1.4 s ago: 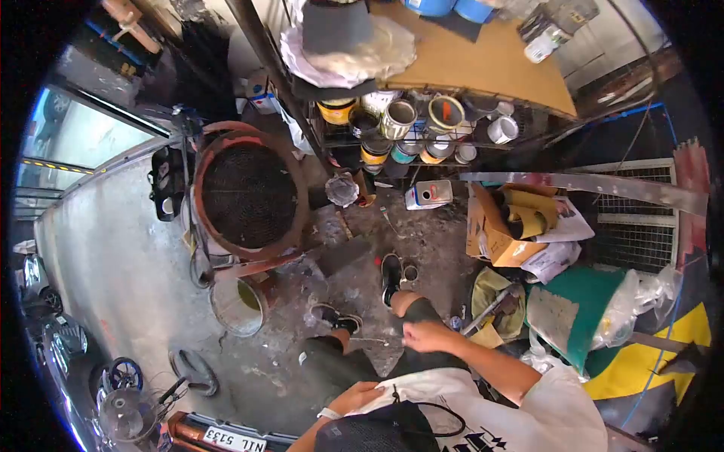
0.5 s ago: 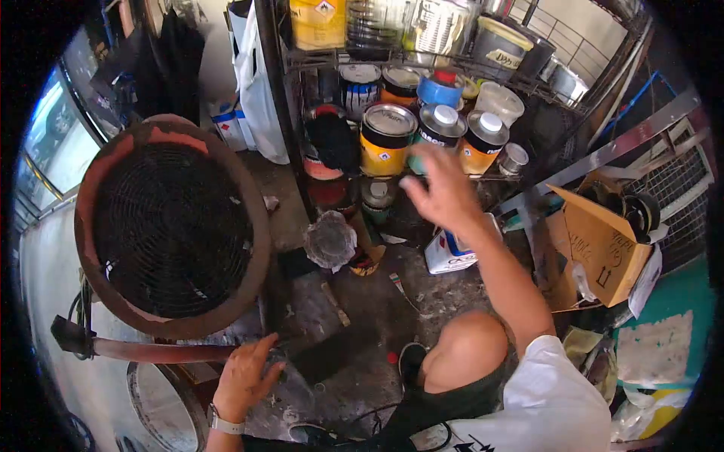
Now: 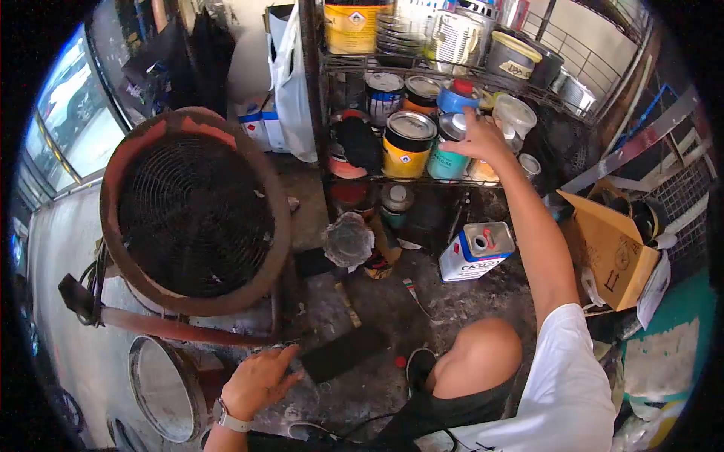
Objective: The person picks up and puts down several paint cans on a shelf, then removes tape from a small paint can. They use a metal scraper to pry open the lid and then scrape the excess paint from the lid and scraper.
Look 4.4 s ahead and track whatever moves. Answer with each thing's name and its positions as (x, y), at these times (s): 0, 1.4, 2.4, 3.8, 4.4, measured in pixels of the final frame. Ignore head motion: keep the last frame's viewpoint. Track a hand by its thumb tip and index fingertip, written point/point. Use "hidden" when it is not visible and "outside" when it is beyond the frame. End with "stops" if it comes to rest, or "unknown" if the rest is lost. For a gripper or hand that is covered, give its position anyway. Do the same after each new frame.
teal can with white cap: (450, 150) (407, 295) stops
orange can with white cap: (491, 162) (491, 162) (516, 168) (443, 310) (443, 310)
right hand: (443, 147)/(466, 110) (403, 310)/(415, 272) (508, 175)/(556, 152) (517, 129)/(527, 115) (533, 137)/(538, 133)

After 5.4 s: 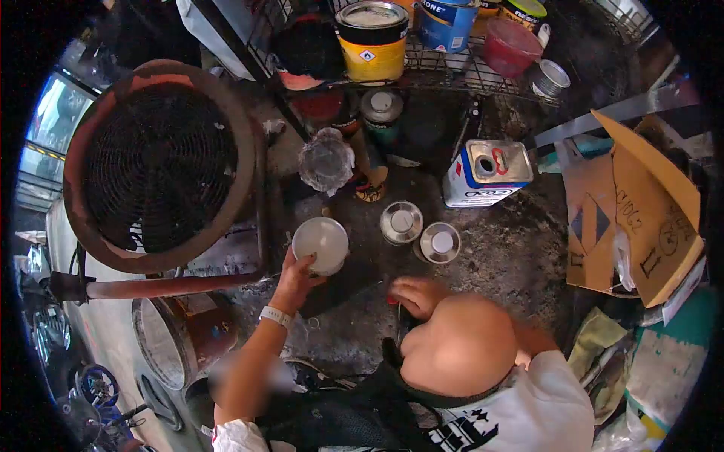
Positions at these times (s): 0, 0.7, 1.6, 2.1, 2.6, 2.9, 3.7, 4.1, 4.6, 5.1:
translucent plastic cup: (320, 245) (353, 225) stops
yellow Nason paint can with taped lid: outside outside outside outside outside outside (474, 4) outside (525, 18) (311, 153)
blue paint can with hazard label: (446, 25) (446, 25) (438, 19) (435, 24) (425, 32) (431, 30) (425, 28) stops
left hand: (314, 255)/(309, 238) (337, 238)/(323, 217) (227, 313)/(218, 289) (234, 315)/(226, 295) (240, 317)/(228, 293) (241, 321)/(231, 299) (241, 324)/(233, 302) (248, 337)/(238, 318) (246, 333)/(235, 311) (246, 310)/(207, 237)
right hand: (396, 300)/(388, 292) (464, 174)/(469, 153) (421, 29)/(465, 17) (439, 29)/(462, 19) outside (414, 7)/outside outside outside (512, 29)/(575, 22) (362, 149)/(353, 37)

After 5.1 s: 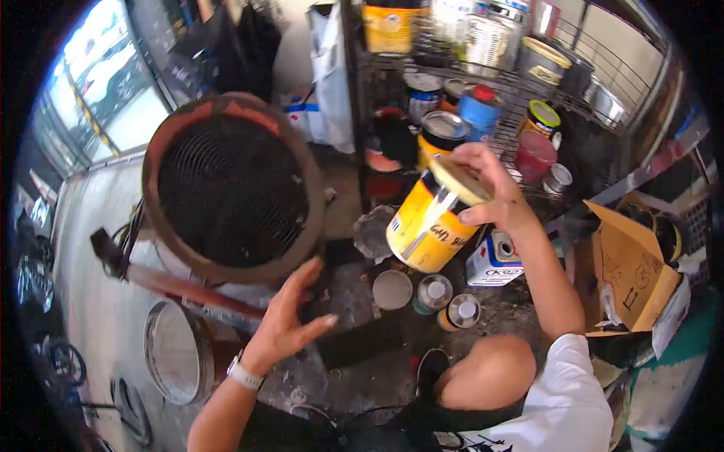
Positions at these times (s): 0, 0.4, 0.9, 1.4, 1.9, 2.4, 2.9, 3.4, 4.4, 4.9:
yellow Nason paint can with taped lid: (437, 216) (286, 290) (267, 295) (284, 294) (286, 295) (289, 299) (305, 292) (274, 313) (316, 314) (527, 270)
left hand: (335, 325)/(314, 260) (324, 318)/(286, 258) (294, 320)/(274, 267) (273, 293)/(277, 268) (258, 290)/(284, 270) (248, 296)/(282, 271) (259, 300)/(283, 275) (316, 345)/(259, 280) (335, 347)/(286, 285) (329, 357)/(327, 314)
right hand: (462, 219)/(456, 152) (283, 263)/(291, 209) (290, 271)/(280, 254) (306, 250)/(292, 251) (304, 252)/(293, 250) (318, 245)/(295, 257) (332, 224)/(299, 251) (314, 345)/(287, 264) (332, 345)/(277, 289) (511, 300)/(538, 235)

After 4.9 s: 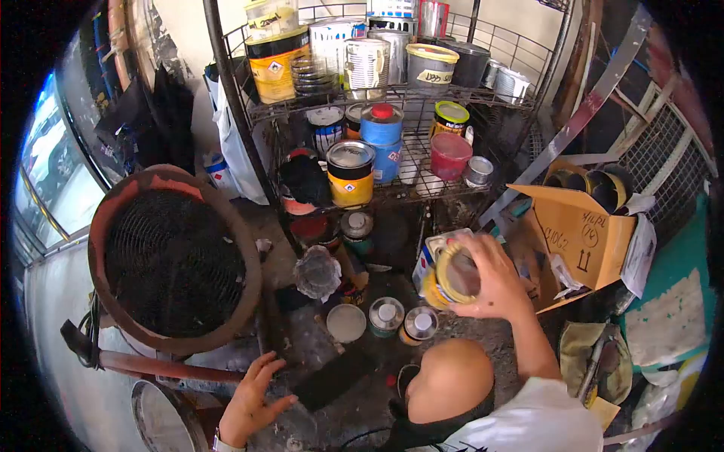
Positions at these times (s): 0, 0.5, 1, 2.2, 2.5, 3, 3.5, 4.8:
yellow Nason paint can with taped lid: (452, 275) (463, 318) stops
small blue can with red cap: (382, 122) (382, 122) (382, 122) (382, 124) (392, 123) (407, 111) stops
blue paint can with hazard label: (385, 159) (385, 159) (385, 159) (384, 162) (390, 161) (399, 143) stops
left hand: (294, 401)/(280, 363) (297, 397)/(286, 363) (295, 397)/(286, 364) (289, 400)/(278, 371) (289, 401)/(277, 373) (287, 400)/(271, 375) (293, 393)/(285, 365) (271, 409)/(268, 395)
right hand: (451, 305)/(459, 236) (453, 335)/(468, 294) (453, 321)/(467, 284) (377, 151)/(399, 116) (381, 144)/(414, 114) (389, 126)/(423, 107) (395, 149)/(429, 121) (251, 444)/(214, 410)

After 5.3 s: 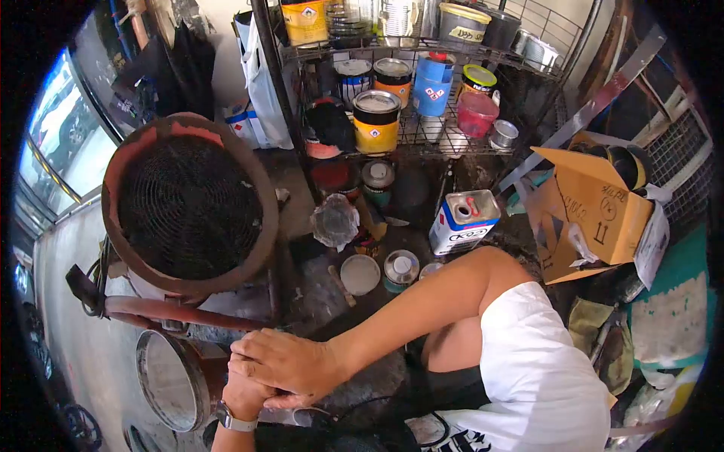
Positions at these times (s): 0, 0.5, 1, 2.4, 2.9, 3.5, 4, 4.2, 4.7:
right hand: (271, 402)/(233, 367) (273, 402)/(236, 368) (274, 398)/(236, 362) (270, 391)/(235, 358) (270, 391)/(235, 359) (271, 394)/(234, 359) (272, 395)/(235, 359) (271, 395)/(235, 359) (291, 413)/(254, 380)

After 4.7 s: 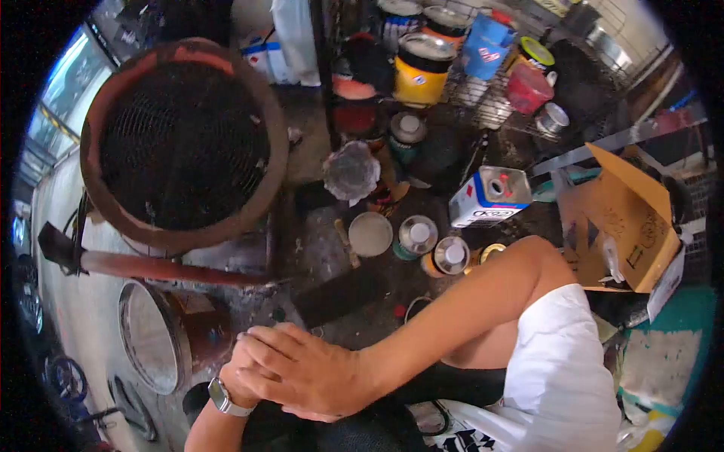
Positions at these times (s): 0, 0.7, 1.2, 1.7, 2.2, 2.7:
left hand: (289, 363)/(290, 342) (290, 351)/(291, 309) (274, 343)/(267, 296) (278, 333)/(266, 288) (280, 322)/(274, 279) (286, 335)/(276, 286)
right hand: (283, 405)/(243, 373) (311, 328)/(270, 286) (382, 258)/(347, 245) (381, 247)/(348, 238) (362, 255)/(330, 244) (353, 255)/(326, 243)

